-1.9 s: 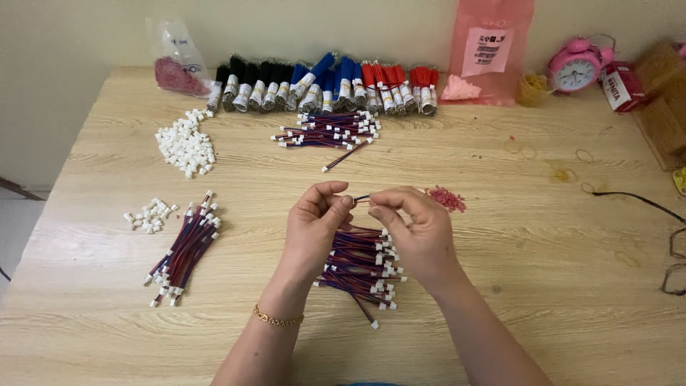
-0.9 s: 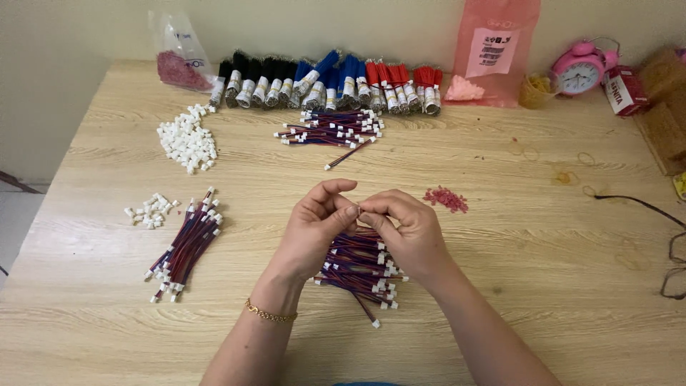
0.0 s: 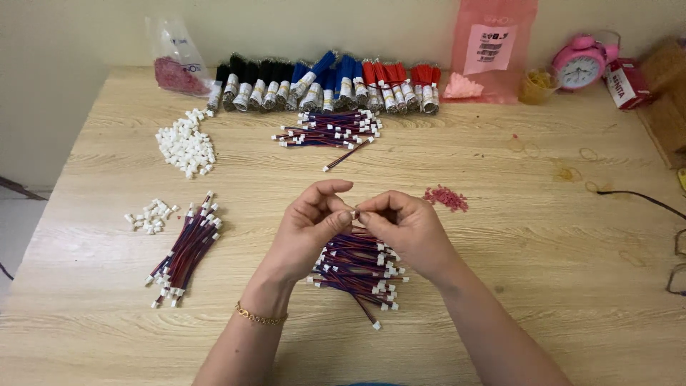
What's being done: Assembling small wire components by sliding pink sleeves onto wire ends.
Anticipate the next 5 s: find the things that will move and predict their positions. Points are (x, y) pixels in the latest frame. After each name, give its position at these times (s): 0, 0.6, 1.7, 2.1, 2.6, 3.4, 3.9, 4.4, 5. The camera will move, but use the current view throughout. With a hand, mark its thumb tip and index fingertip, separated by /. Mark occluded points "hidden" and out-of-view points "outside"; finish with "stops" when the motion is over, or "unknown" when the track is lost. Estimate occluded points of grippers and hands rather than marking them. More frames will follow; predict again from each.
red and blue wire with white connectors: (370, 218) (357, 227) (352, 225) (352, 225) (352, 225) hidden hidden hidden hidden
red and blue wire with white connectors: (347, 155) (347, 155) (345, 159) (349, 187) (358, 164) (363, 199) (364, 213) (370, 219) (366, 220)
left hand: (350, 214)/(348, 187) (328, 219)/(331, 212) (319, 171)/(312, 161) (311, 176)/(316, 168) (314, 183)/(318, 172) (350, 205)/(348, 189) (352, 213)/(348, 192) (356, 217)/(352, 196) (348, 217)/(345, 196)
right hand: (362, 219)/(358, 210) (416, 208)/(415, 200) (414, 196)/(418, 192) (410, 188)/(416, 192) (421, 189)/(418, 176) (357, 207)/(356, 204) (356, 215)/(352, 212) (366, 219)/(360, 218) (358, 223)/(353, 215)

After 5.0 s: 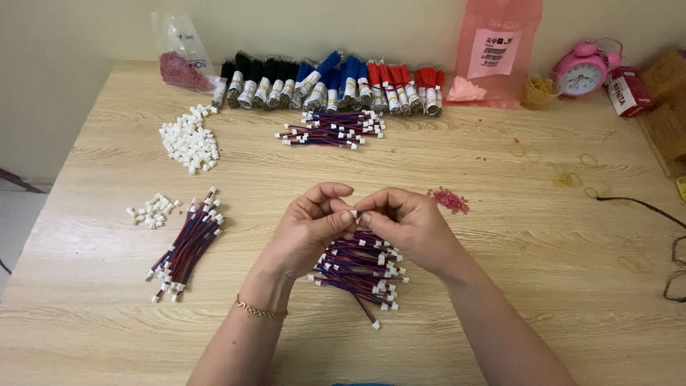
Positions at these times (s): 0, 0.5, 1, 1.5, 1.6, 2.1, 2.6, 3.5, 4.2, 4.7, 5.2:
red and blue wire with white connectors: (369, 218) (361, 203) (364, 230) (364, 230) (364, 230) (364, 230) hidden hidden hidden hidden hidden
red and blue wire with white connectors: hidden hidden hidden (346, 150) (360, 166) (375, 193) (366, 205) (370, 205) (353, 221) (362, 240) (362, 240)
left hand: (352, 214)/(349, 193) (313, 195)/(320, 174) (283, 136)/(288, 130) (314, 159)/(316, 152) (329, 173)/(331, 167) (345, 197)/(348, 189) (347, 203)/(351, 194) (351, 202)/(348, 189) (322, 165)/(327, 159) (317, 121)/(320, 118) (323, 148)/(323, 139)
right hand: (362, 220)/(357, 212) (350, 205)/(342, 197) (437, 204)/(430, 193) (441, 217)/(442, 213) (440, 218)/(444, 215) (390, 220)/(395, 213) (360, 208)/(359, 204) (365, 204)/(361, 201) (348, 223)/(350, 221) (437, 208)/(431, 199) (452, 218)/(445, 212)

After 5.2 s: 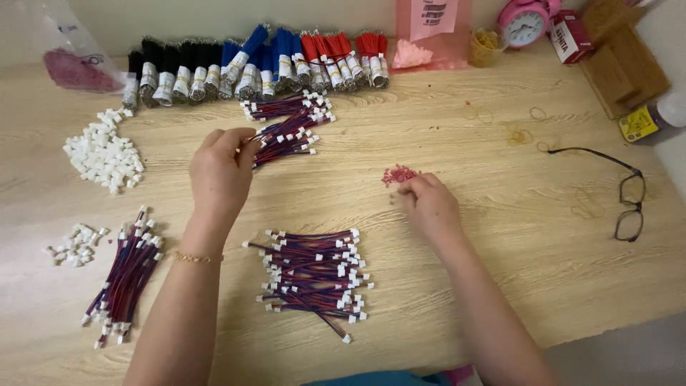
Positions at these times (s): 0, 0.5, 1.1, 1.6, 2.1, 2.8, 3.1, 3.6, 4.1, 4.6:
red and blue wire with white connectors: (287, 124) (306, 156) (319, 189) (319, 198) (322, 207) (325, 210) (325, 216) (314, 226) stops
red and blue wire with white connectors: hidden hidden hidden hidden hidden hidden hidden hidden (266, 127) (331, 186)
left hand: (256, 145)/(253, 135) (293, 188)/(289, 178) (296, 200)/(292, 185) (305, 205)/(299, 189) (306, 210)/(301, 192) (303, 216)/(297, 194) (305, 222)/(306, 206) (218, 162)/(222, 160) (238, 165)/(236, 157) (293, 189)/(294, 179)
right hand: (407, 198)/(400, 193) (388, 213)/(393, 209) (328, 220)/(322, 206) (314, 207)/(312, 205) (312, 215)/(306, 214) (317, 220)/(312, 209) (307, 224)/(300, 223) (364, 199)/(358, 190) (389, 199)/(393, 195) (363, 207)/(360, 192)

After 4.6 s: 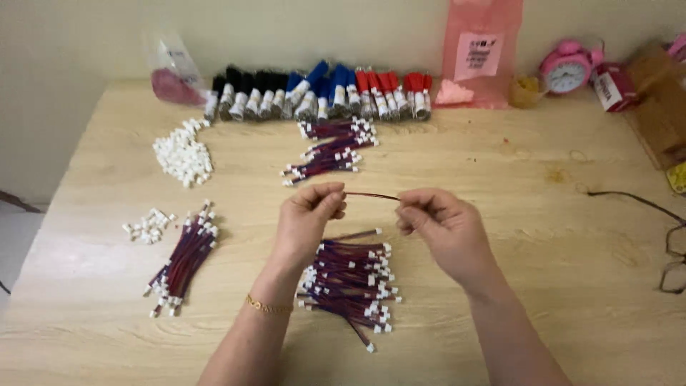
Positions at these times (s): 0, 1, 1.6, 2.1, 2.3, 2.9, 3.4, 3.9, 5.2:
red and blue wire with white connectors: (373, 195) (365, 197) (363, 209) (360, 212) (362, 222) hidden hidden hidden hidden
red and blue wire with white connectors: hidden hidden hidden hidden hidden hidden (297, 143) (370, 201) (361, 210)
left hand: (338, 196)/(340, 188) (345, 203)/(346, 194) (345, 210)/(342, 195) (340, 211)/(338, 195) (344, 221)/(343, 204) (286, 174)/(284, 168) (285, 165)/(284, 162) (343, 199)/(342, 190) (348, 210)/(345, 196)
right hand: (402, 214)/(400, 200) (366, 200)/(360, 191) (350, 211)/(349, 209) (356, 213)/(349, 207) (352, 221)/(346, 217) (395, 208)/(389, 200) (417, 206)/(424, 203) (417, 204)/(421, 201) (353, 209)/(349, 208)

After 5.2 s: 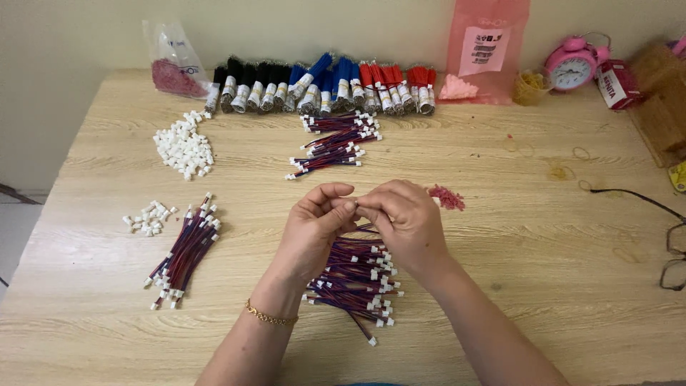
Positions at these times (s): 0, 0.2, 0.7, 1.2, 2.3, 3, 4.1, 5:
red and blue wire with white connectors: hidden hidden hidden hidden (335, 163) (333, 159) (360, 195) (361, 208)
left hand: (352, 205)/(349, 191) (349, 206)/(346, 190) (353, 211)/(352, 199) (335, 209)/(335, 197) (305, 170)/(305, 164) (312, 179)/(307, 169) (338, 198)/(335, 189) (345, 207)/(342, 194)
right hand: (358, 203)/(354, 203) (359, 207)/(352, 206) (359, 213)/(356, 211) (354, 215)/(346, 209) (421, 202)/(418, 195) (430, 207)/(427, 201) (368, 216)/(367, 206) (350, 207)/(350, 209)

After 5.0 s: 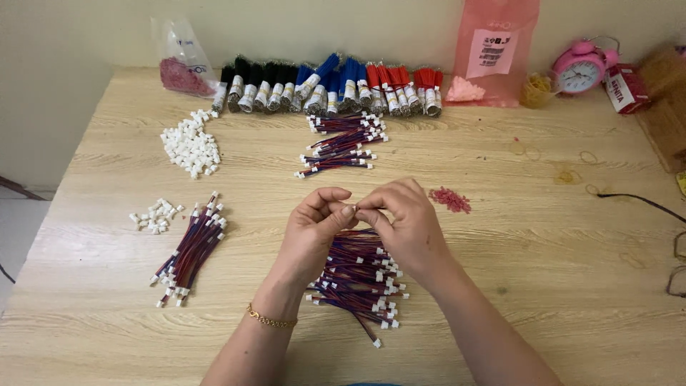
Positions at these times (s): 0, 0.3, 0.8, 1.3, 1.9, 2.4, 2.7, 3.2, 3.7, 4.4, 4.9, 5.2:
red and blue wire with white connectors: (368, 209) (365, 217) (367, 222) (367, 239) hidden hidden hidden hidden hidden hidden hidden hidden
red and blue wire with white connectors: hidden hidden hidden hidden (343, 163) (345, 159) (338, 141) (382, 193) (373, 206) (374, 218) stops
left hand: (352, 208)/(348, 195) (351, 216)/(347, 197) (356, 223)/(357, 209) (356, 243)/(359, 225) (313, 172)/(315, 164) (314, 166)/(312, 158) (317, 171)/(311, 163) (345, 201)/(348, 191) (354, 210)/(348, 192) (362, 218)/(357, 194) (350, 212)/(346, 190) (350, 215)/(347, 192)
right hand: (357, 208)/(357, 210) (354, 212)/(349, 215) (357, 224)/(355, 224) (357, 243)/(353, 238) (419, 207)/(416, 201) (422, 209)/(426, 208) (425, 206)/(429, 204) (378, 218)/(371, 209) (367, 213)/(366, 208) (362, 220)/(363, 216) (361, 218)/(357, 211) (361, 221)/(357, 214)

